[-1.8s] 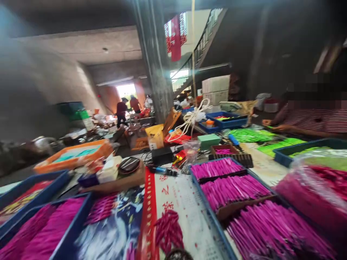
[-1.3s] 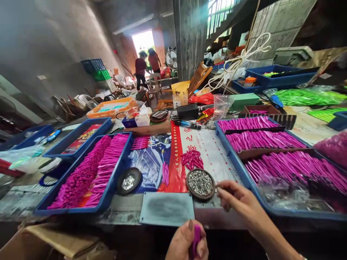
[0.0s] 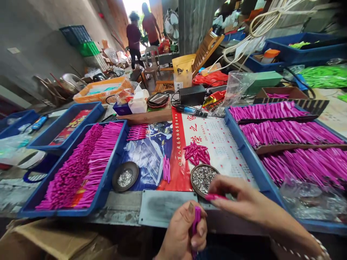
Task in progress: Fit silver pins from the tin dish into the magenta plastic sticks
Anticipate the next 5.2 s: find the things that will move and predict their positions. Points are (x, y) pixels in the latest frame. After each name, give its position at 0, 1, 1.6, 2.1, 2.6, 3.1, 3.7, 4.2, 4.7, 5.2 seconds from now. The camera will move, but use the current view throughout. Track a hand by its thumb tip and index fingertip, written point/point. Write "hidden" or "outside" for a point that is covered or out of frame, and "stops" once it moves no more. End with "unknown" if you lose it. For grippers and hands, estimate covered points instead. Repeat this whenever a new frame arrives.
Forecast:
pair of magenta plastic sticks: (196, 224) (216, 257) outside (212, 259) (211, 253) (202, 241) (194, 225) (194, 222) (190, 217) (193, 212)
magenta pointed plastic head piece: (214, 196) (225, 227) (217, 225) (214, 226) (210, 222) (205, 210) (199, 198) (195, 199) (191, 194) (193, 190)
left hand: (192, 203)/(202, 214) (212, 230)/(224, 244) (209, 230)/(220, 244) (209, 230)/(221, 244) (208, 225)/(218, 239) (199, 214)/(210, 226) (192, 200)/(201, 211) (193, 197)/(202, 208) (189, 193)/(197, 201) (190, 190)/(197, 198)
right hand: (210, 196)/(214, 199) (222, 214)/(219, 216) (211, 210)/(220, 223) (208, 209)/(218, 224) (202, 206)/(211, 217) (199, 193)/(208, 206) (196, 185)/(202, 193) (190, 188)/(195, 197) (187, 182)/(192, 192) (188, 178)/(194, 186)

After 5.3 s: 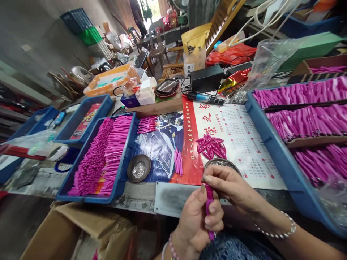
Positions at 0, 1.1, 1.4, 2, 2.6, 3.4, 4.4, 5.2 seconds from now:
pair of magenta plastic sticks: (209, 212) (217, 224) (214, 213) (209, 205) (203, 194) (200, 194) hidden (206, 218)
magenta pointed plastic head piece: (209, 189) (216, 199) (213, 190) (207, 183) (209, 187) (202, 191) hidden (207, 192)
small silver pin: hidden hidden hidden hidden hidden hidden (224, 179) (209, 196)
left hand: (206, 188)/(213, 197) (213, 196)/(223, 203) (212, 188)/(220, 195) (204, 184)/(213, 190) (208, 195)/(210, 190) (202, 199)/(203, 204) unknown
right hand: (203, 177)/(208, 185) (213, 184)/(219, 193) (207, 177)/(215, 185) (202, 172)/(210, 180) (220, 177)/(219, 173) (225, 178)/(229, 181) (223, 178)/(228, 182) (213, 198)/(213, 202)

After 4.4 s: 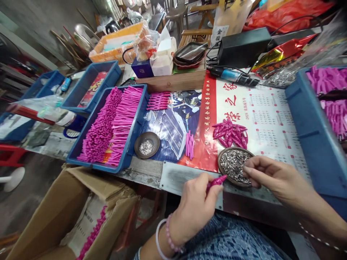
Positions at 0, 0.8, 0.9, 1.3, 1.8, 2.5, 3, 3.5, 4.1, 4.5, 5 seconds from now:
pair of magenta plastic sticks: hidden (217, 203) (217, 204) (220, 208) (223, 215) (224, 211) (214, 205) (213, 203) (219, 206) (219, 207) (218, 213)
magenta pointed plastic head piece: hidden (222, 178) (223, 179) (225, 183) (232, 190) (229, 187) (216, 180) (215, 177) (224, 181) (224, 183) (222, 188)
small silver pin: (243, 168) (225, 183) (225, 184) (227, 188) hidden hidden hidden hidden hidden hidden hidden
small silver pin: hidden hidden hidden hidden hidden hidden hidden (232, 183) (226, 186) (226, 188) hidden
right hand: (243, 167)/(247, 172) (229, 186)/(229, 189) (229, 186)/(228, 189) (230, 194)/(228, 195) (232, 197)/(227, 183) (229, 182)/(227, 183) (241, 168)/(245, 175) (235, 182)/(236, 184) (228, 192)/(233, 199) (229, 194)/(228, 190) (224, 181)/(228, 190)

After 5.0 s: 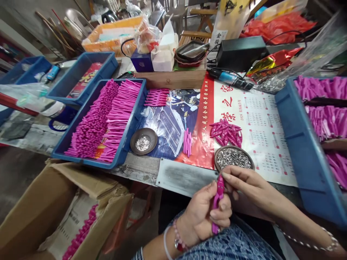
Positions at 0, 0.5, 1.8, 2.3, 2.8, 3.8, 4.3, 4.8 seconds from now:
pair of magenta plastic sticks: (216, 207) (191, 210) hidden hidden hidden hidden hidden hidden
left hand: (216, 180)/(222, 200) (201, 195)/(202, 197) (137, 165)/(137, 162) (137, 163)/(135, 160) (137, 168)/(139, 162) (144, 170)/(146, 166) (174, 146)/(175, 141) (179, 134)/(176, 128)
right hand: (223, 176)/(225, 186) (201, 197)/(195, 202) (136, 134)/(136, 137) unknown

